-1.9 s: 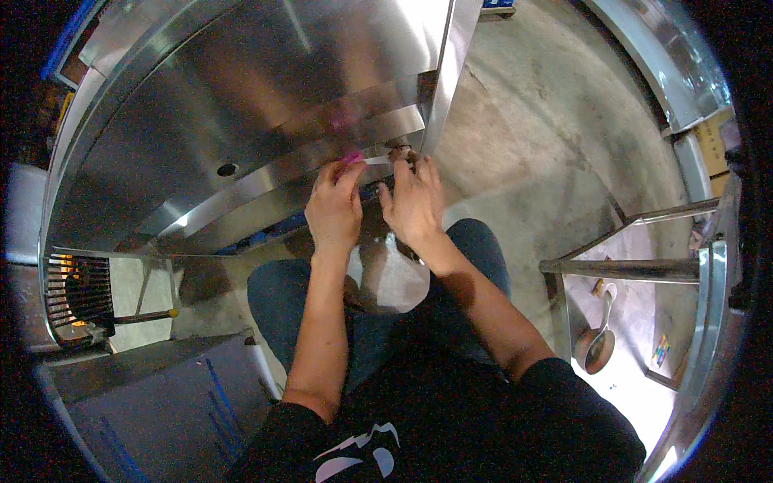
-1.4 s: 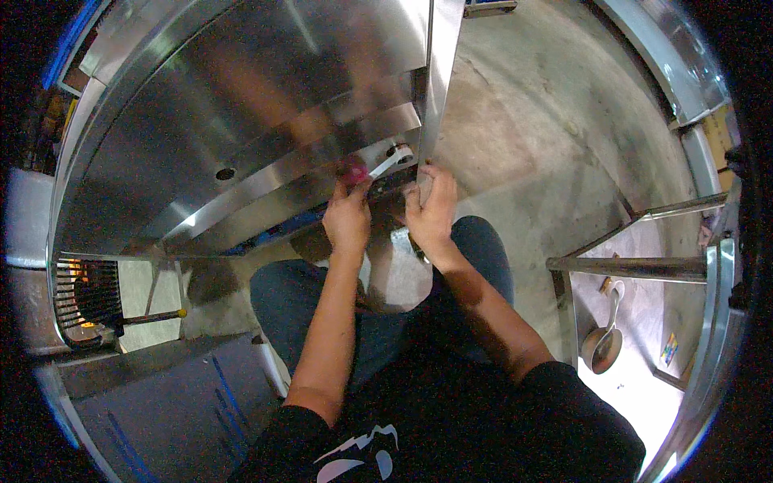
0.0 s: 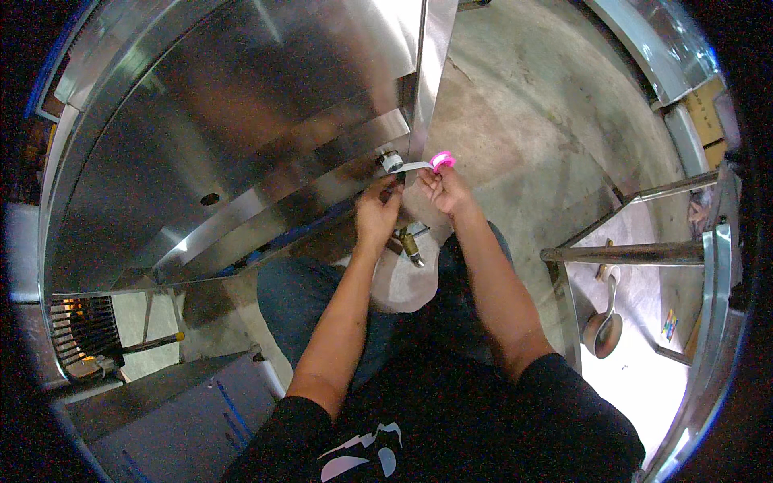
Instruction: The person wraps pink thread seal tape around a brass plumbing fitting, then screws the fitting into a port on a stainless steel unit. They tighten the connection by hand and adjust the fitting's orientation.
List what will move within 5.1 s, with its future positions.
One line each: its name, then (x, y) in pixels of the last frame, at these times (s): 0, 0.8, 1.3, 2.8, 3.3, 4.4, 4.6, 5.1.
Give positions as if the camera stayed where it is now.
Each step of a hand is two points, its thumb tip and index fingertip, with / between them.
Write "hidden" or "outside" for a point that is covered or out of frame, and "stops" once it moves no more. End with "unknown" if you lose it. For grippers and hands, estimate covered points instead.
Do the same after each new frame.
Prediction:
pink spool of thread seal tape: (442, 162) (452, 136) (419, 138) (380, 186) (408, 179) (441, 140) (439, 141) (393, 155)
left hand: (399, 189)/(391, 179) (393, 181)/(384, 174) (383, 179)/(369, 161) (375, 200)/(382, 181) (402, 189)/(401, 175) (393, 185)/(387, 178) (391, 185)/(387, 178) (374, 185)/(362, 163)
right hand: (437, 163)/(432, 165) (449, 140)/(441, 138) (419, 136)/(418, 128) (400, 194)/(407, 182) (403, 183)/(398, 189) (440, 141)/(429, 139) (436, 143)/(427, 140) (400, 161)/(403, 149)

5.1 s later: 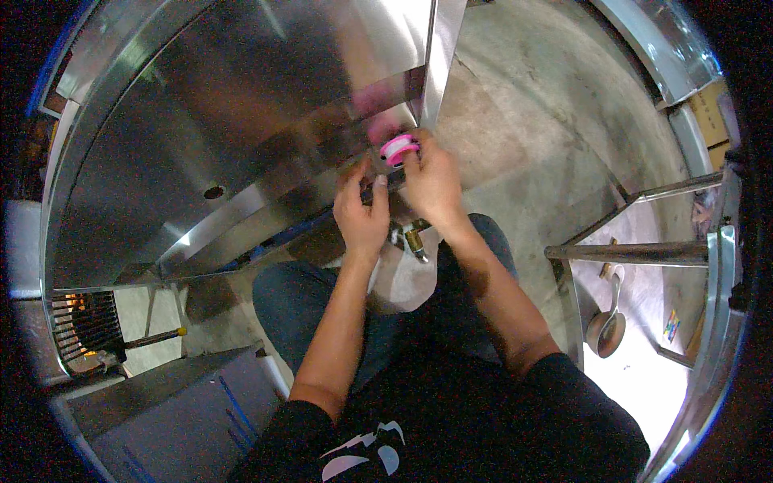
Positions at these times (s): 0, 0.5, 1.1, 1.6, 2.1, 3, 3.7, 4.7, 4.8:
pink spool of thread seal tape: (399, 149) (365, 173) (355, 170) (404, 171) (418, 162) (442, 148) (443, 142) (401, 150) (384, 157)
left hand: (379, 179)/(368, 157) (367, 198)/(372, 165) (362, 204)/(369, 178) (398, 180)/(395, 170) (409, 179)/(401, 170) (400, 174)/(390, 173) (395, 172)/(386, 169) (389, 176)/(387, 147) (381, 186)/(384, 153)
right hand: (406, 155)/(409, 143) (386, 167)/(385, 141) (406, 190)/(416, 170) (403, 185)/(395, 185) (416, 165)/(408, 163) (439, 150)/(428, 149) (438, 145)/(431, 143) (406, 158)/(423, 143) (394, 166)/(409, 143)

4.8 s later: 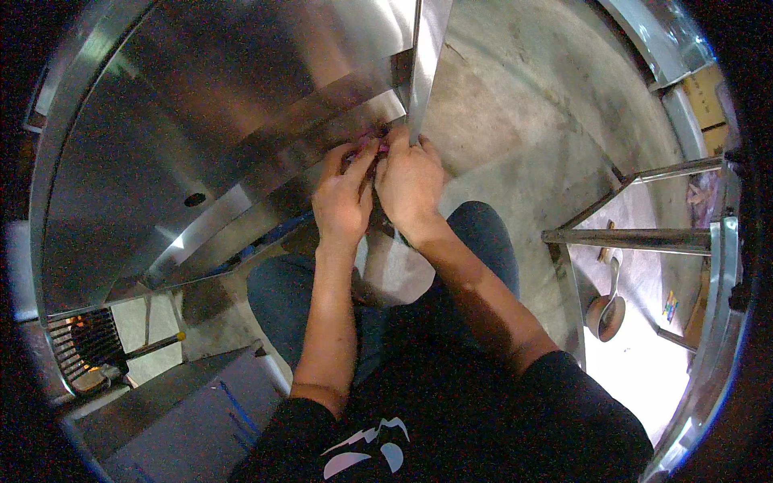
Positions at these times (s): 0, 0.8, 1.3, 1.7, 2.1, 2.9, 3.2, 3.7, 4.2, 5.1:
pink spool of thread seal tape: (372, 149) (362, 170) (364, 170) hidden hidden hidden hidden (367, 193) (371, 195) (369, 203)
brass valve fitting with steel elbow and lever: (410, 233) (410, 233) (410, 233) (410, 233) (410, 233) (401, 226) (391, 215) (417, 214) (385, 176) (384, 176)
left hand: (370, 180)/(372, 145) (373, 185)/(369, 162) (379, 181)/(372, 166) (390, 201)/(387, 195) (368, 194)/(362, 199) (381, 168)/(363, 170) (367, 167)/(360, 166) (368, 153)/(366, 156) (373, 160)/(370, 157) (371, 163)/(368, 159)
right hand: (383, 158)/(398, 132) (381, 165)/(397, 152) (374, 160)/(378, 164) (393, 173)/(389, 177) (418, 230)/(426, 224) (405, 239)/(417, 233) (401, 222)/(411, 216) (407, 195)/(429, 176) (396, 184)/(419, 169) (403, 177)/(407, 177)

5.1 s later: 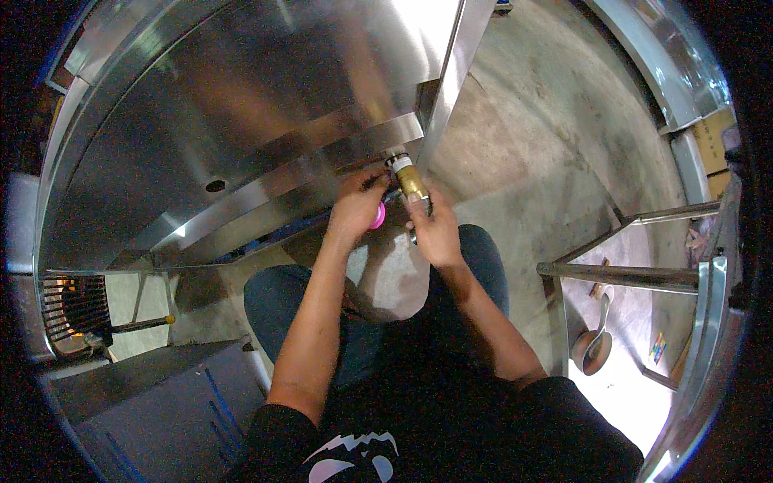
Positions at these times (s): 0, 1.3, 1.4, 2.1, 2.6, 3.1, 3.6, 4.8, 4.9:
pink spool of thread seal tape: (377, 215) (393, 202) (393, 201) (387, 209) (392, 203) (392, 217) (387, 212) (392, 206) (392, 207)
left hand: (384, 178)/(382, 173) (410, 160)/(405, 161) (408, 159)/(403, 160) (399, 162)/(399, 166) (400, 160)/(401, 162) (406, 177)/(403, 173) (390, 169)/(398, 173) (406, 168)/(407, 167) (407, 168)/(407, 167)
right hand: (412, 195)/(416, 195) (404, 202)/(422, 188) (415, 196)/(423, 188) (428, 202)/(424, 209) (434, 215)/(417, 229) (417, 219)/(436, 215) (422, 217)/(426, 218) (413, 230)/(437, 211) (411, 229)/(430, 212)

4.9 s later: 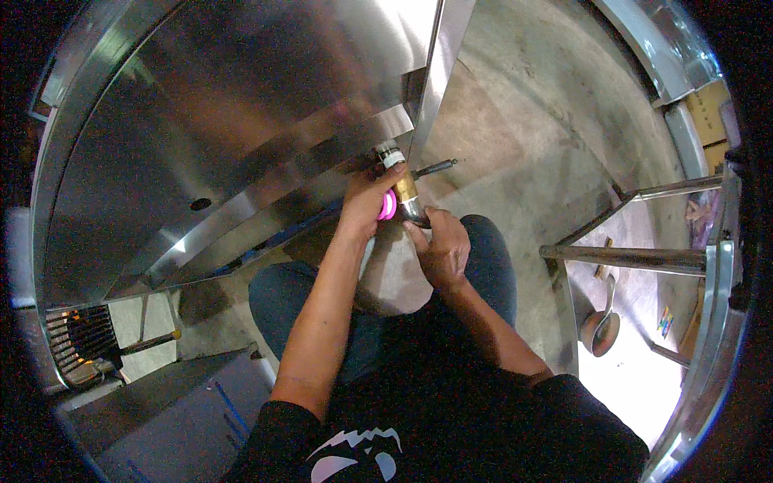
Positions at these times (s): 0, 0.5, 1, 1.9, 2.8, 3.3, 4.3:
pink spool of thread seal tape: (386, 205) (384, 206) (379, 205) (366, 220) hidden hidden hidden
brass valve fitting with steel elbow and lever: (406, 190) (407, 183) (408, 183) (406, 181) (406, 174) (403, 171) (408, 179)
left hand: (399, 164)/(399, 161) (387, 158)/(388, 156) (388, 157)/(390, 157) (378, 168)/(373, 168) (388, 195)/(371, 188) (381, 195)/(365, 183) (392, 164)/(373, 157)
right hand: (409, 227)/(427, 207) (417, 221)/(433, 200) (420, 218)/(429, 204) (410, 205)/(417, 198) (407, 188)/(409, 191) (412, 177)/(401, 190) (406, 211)/(422, 186)

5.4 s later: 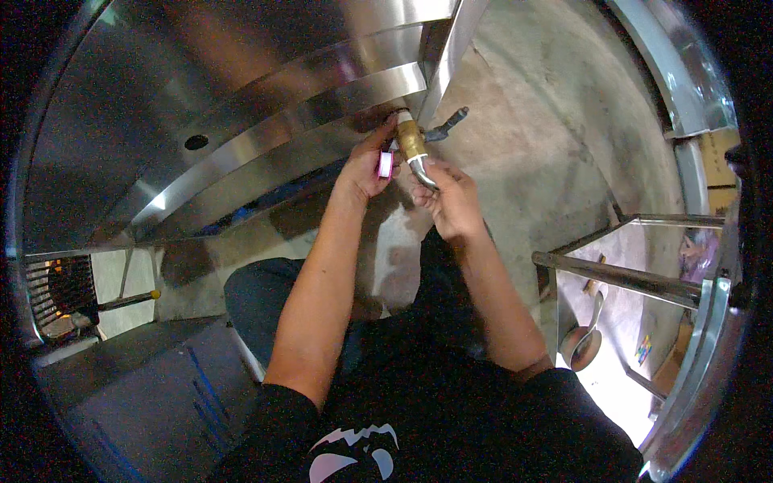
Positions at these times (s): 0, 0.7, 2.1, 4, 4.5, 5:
pink spool of thread seal tape: (385, 164) (388, 156) (226, 152) (387, 175) (402, 171) (407, 170)
left hand: (388, 118)/(404, 128) (393, 113)/(399, 116) (183, 38)/(197, 24) (401, 127)/(411, 138) (395, 121)/(409, 126) (402, 118)/(414, 123)
right hand: (428, 161)/(421, 162) (411, 172)/(426, 171) (430, 173)/(446, 168) (426, 181)/(439, 174) (427, 178)/(438, 174) (429, 175)/(436, 174)

